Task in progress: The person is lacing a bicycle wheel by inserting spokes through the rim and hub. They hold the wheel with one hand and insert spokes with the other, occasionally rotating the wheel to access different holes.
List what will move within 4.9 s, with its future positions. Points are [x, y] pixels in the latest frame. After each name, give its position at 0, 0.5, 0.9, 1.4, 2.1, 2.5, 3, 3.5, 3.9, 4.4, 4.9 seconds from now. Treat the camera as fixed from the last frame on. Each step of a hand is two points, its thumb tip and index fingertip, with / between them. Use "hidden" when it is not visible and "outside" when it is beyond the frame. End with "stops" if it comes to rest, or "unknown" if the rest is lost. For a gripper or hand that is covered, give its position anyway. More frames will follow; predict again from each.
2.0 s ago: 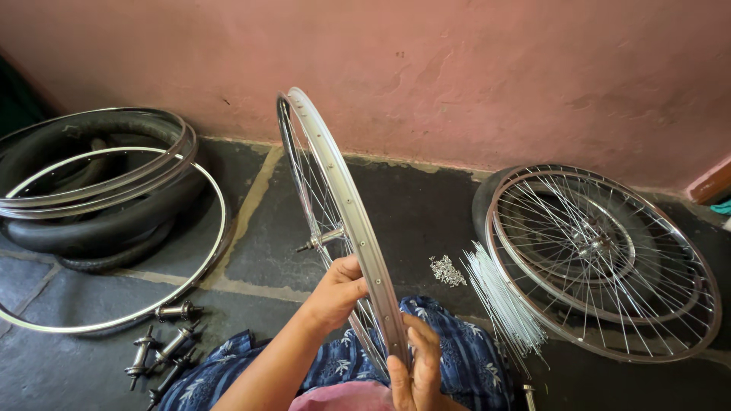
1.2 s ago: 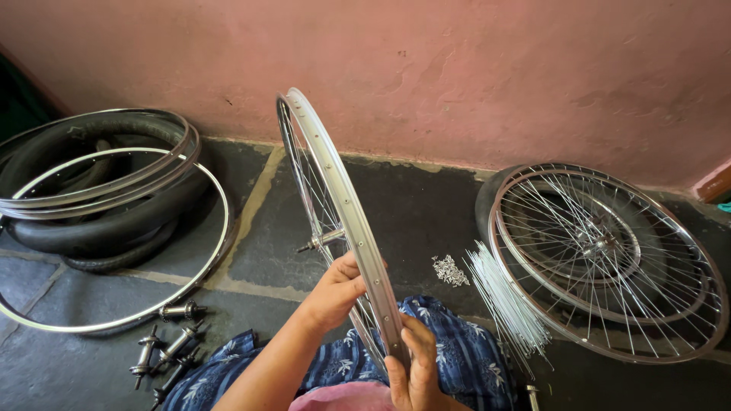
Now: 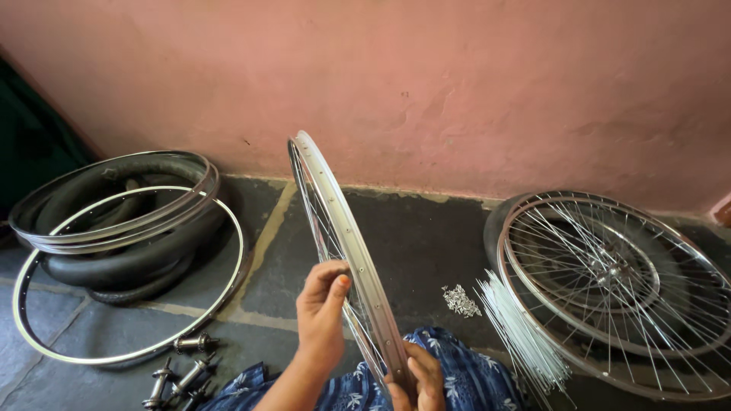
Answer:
partly laced silver bicycle wheel: [346, 268] [346, 271] [343, 266] [344, 264] [294, 255] [310, 257] [308, 257] [312, 259] [328, 263] [323, 264] [318, 268]
thin metal spoke: hidden hidden hidden hidden [368, 230] [386, 230] [381, 219] [314, 256] [325, 261] [320, 259] [315, 269]
left hand: [349, 278]/[353, 267] [363, 269]/[369, 269] [358, 270]/[369, 263] [354, 263]/[368, 251] [223, 329]/[221, 258] [237, 341]/[243, 266] [240, 341]/[244, 270] [251, 343]/[255, 273] [271, 356]/[279, 286] [269, 370]/[267, 304] [293, 363]/[270, 304]
right hand: [395, 380]/[416, 359] [397, 381]/[417, 359] [398, 386]/[412, 363] [391, 384]/[407, 361] [357, 296]/[353, 284] [365, 242]/[366, 240] [364, 235]/[368, 230] [319, 280]/[292, 254] [322, 268]/[322, 259] [327, 262]/[321, 259] [321, 275]/[318, 271]

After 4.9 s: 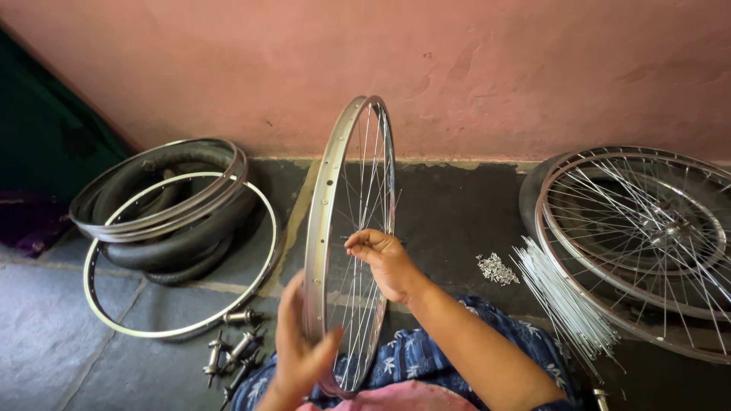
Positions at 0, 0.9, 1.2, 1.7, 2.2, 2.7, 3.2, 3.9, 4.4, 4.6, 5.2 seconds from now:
partly laced silver bicycle wheel: [349, 242] [336, 232] [330, 222] [343, 216] [339, 224] [347, 222] [372, 217] [381, 234] stops
left hand: [334, 333]/[307, 278] [308, 356]/[303, 291] [302, 337]/[292, 275] [297, 321]/[299, 259] [284, 332]/[294, 269] [295, 324]/[306, 263] [382, 291]/[377, 236] [419, 287]/[423, 286] [423, 285]/[431, 289] [426, 284]/[435, 284] [426, 279]/[433, 278]
right hand: [353, 249]/[350, 245] [429, 270]/[426, 260] [514, 281]/[512, 276] [503, 272]/[504, 282] [509, 267]/[515, 279] [513, 278]/[513, 282] [448, 326]/[449, 322] [427, 394]/[427, 384] [448, 385]/[448, 376] [495, 318]/[495, 309] [434, 285]/[436, 277]

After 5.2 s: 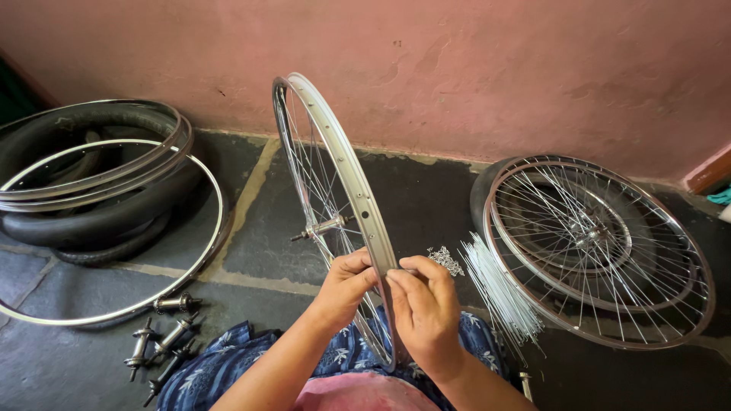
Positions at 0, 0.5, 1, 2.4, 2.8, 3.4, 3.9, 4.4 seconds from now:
partly laced silver bicycle wheel: [338, 221] [336, 223] [334, 224] [335, 221] [326, 216] [269, 212] [284, 215] [272, 211]
left hand: [382, 270]/[389, 269] [380, 270]/[388, 269] [382, 271]/[392, 272] [373, 276]/[387, 276] [330, 285]/[324, 246] [183, 321]/[179, 278] [206, 333]/[203, 302] [186, 329]/[186, 290]
right hand: [391, 277]/[394, 269] [389, 283]/[387, 271] [397, 301]/[393, 279] [381, 346]/[398, 322] [342, 352]/[359, 307] [335, 295]/[329, 283] [333, 206]/[338, 214] [340, 208]/[340, 207]

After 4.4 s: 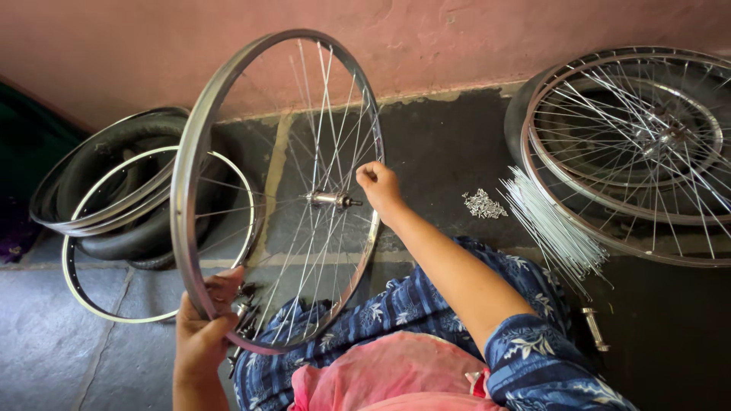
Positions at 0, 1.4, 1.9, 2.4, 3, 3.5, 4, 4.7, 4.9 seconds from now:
partly laced silver bicycle wheel: [283, 194] [290, 191] [312, 192] [309, 193] [317, 185] [309, 199] [302, 192] [287, 197] [300, 191]
thin metal spoke: [359, 169] [271, 231] [284, 212] [303, 207] [311, 193] [300, 210] hidden hidden hidden
left hand: [231, 319]/[222, 285] [240, 317]/[231, 282] [263, 321]/[257, 280] [259, 323]/[254, 284] [299, 324]/[283, 292] [285, 233]/[280, 198] [281, 317]/[275, 272] [241, 289]/[260, 287] [264, 292]/[274, 275]
right hand: [356, 173]/[356, 172] [301, 237]/[256, 227] [306, 229]/[262, 209] [316, 203]/[329, 211] [312, 193]/[304, 187] [304, 211]/[298, 205] [476, 207]/[475, 197] [509, 203]/[511, 210] [502, 211]/[512, 208]

